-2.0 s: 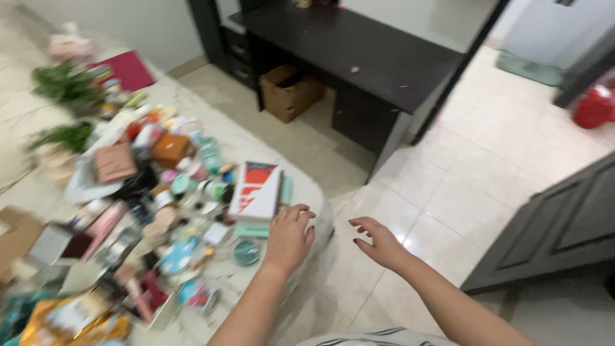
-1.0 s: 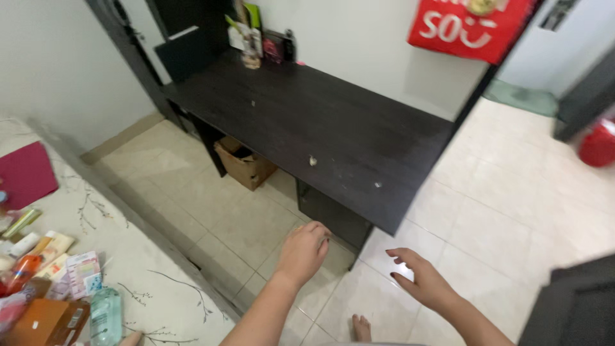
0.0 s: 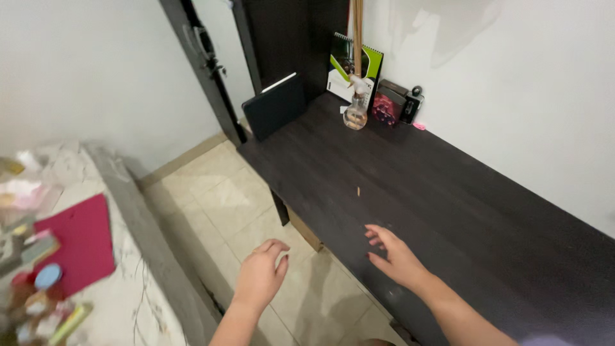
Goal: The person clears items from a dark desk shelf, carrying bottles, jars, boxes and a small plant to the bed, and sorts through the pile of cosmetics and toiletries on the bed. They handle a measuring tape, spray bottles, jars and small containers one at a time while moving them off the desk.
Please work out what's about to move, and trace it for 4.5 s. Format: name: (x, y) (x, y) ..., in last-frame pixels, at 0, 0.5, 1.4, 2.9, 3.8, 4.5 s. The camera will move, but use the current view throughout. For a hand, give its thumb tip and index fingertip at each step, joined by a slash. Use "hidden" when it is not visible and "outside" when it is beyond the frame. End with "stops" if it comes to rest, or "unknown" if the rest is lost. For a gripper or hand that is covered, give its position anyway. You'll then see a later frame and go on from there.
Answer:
clear glass spray bottle with white trigger: (356, 111) (356, 111) (347, 140) (128, 254) (65, 314) (80, 321)
dark box with red and pink pattern: (387, 105) (387, 105) (387, 105) (208, 199) (82, 267) (75, 262)
left hand: (286, 258)/(286, 251) (308, 183)/(312, 172) (347, 163)/(354, 149) (166, 266)/(142, 260) (109, 302)/(89, 320) (111, 320)/(80, 338)
right hand: (370, 255)/(367, 226) (362, 158)/(374, 140) (383, 140)/(394, 114) (219, 195)/(208, 173) (101, 258)/(101, 249) (133, 303)/(93, 307)

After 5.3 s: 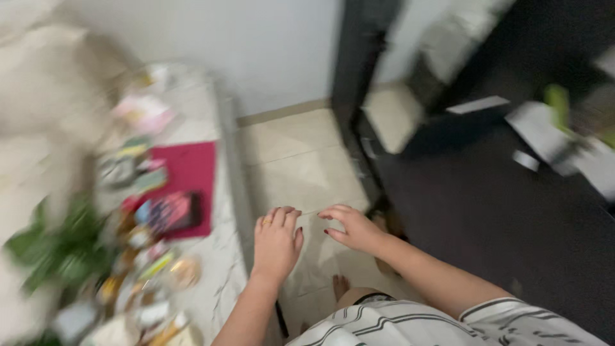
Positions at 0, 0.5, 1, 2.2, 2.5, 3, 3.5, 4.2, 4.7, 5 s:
black perfume bottle with round silver cap: outside outside outside (476, 202) (418, 206) (204, 282) outside outside outside outside
green and white spiral desk calendar: (545, 125) (545, 125) (545, 125) outside outside (315, 200) (181, 256) outside stops
left hand: (299, 232)/(298, 213) (454, 227)/(462, 216) (478, 240)/(480, 237) (455, 224)/(448, 209) (407, 221)/(399, 204) (228, 274)/(213, 260) outside outside outside outside
right hand: (328, 232)/(320, 217) (567, 239)/(592, 222) outside outside outside (351, 174)/(346, 169) (158, 217)/(154, 219) outside outside outside

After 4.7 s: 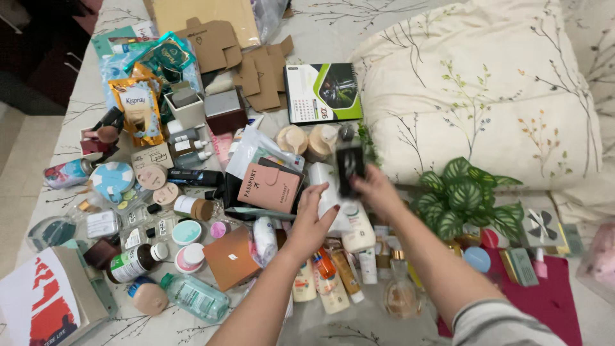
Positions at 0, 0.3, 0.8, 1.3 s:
black perfume bottle with round silver cap: (350, 166) (355, 117) (352, 116) hidden
left hand: (335, 210)/(326, 186) (297, 237)/(293, 217) (304, 247)/(304, 227) (360, 332)/(381, 321)
right hand: (353, 182)/(351, 167) (357, 118)/(357, 118) (374, 171)/(369, 165) outside

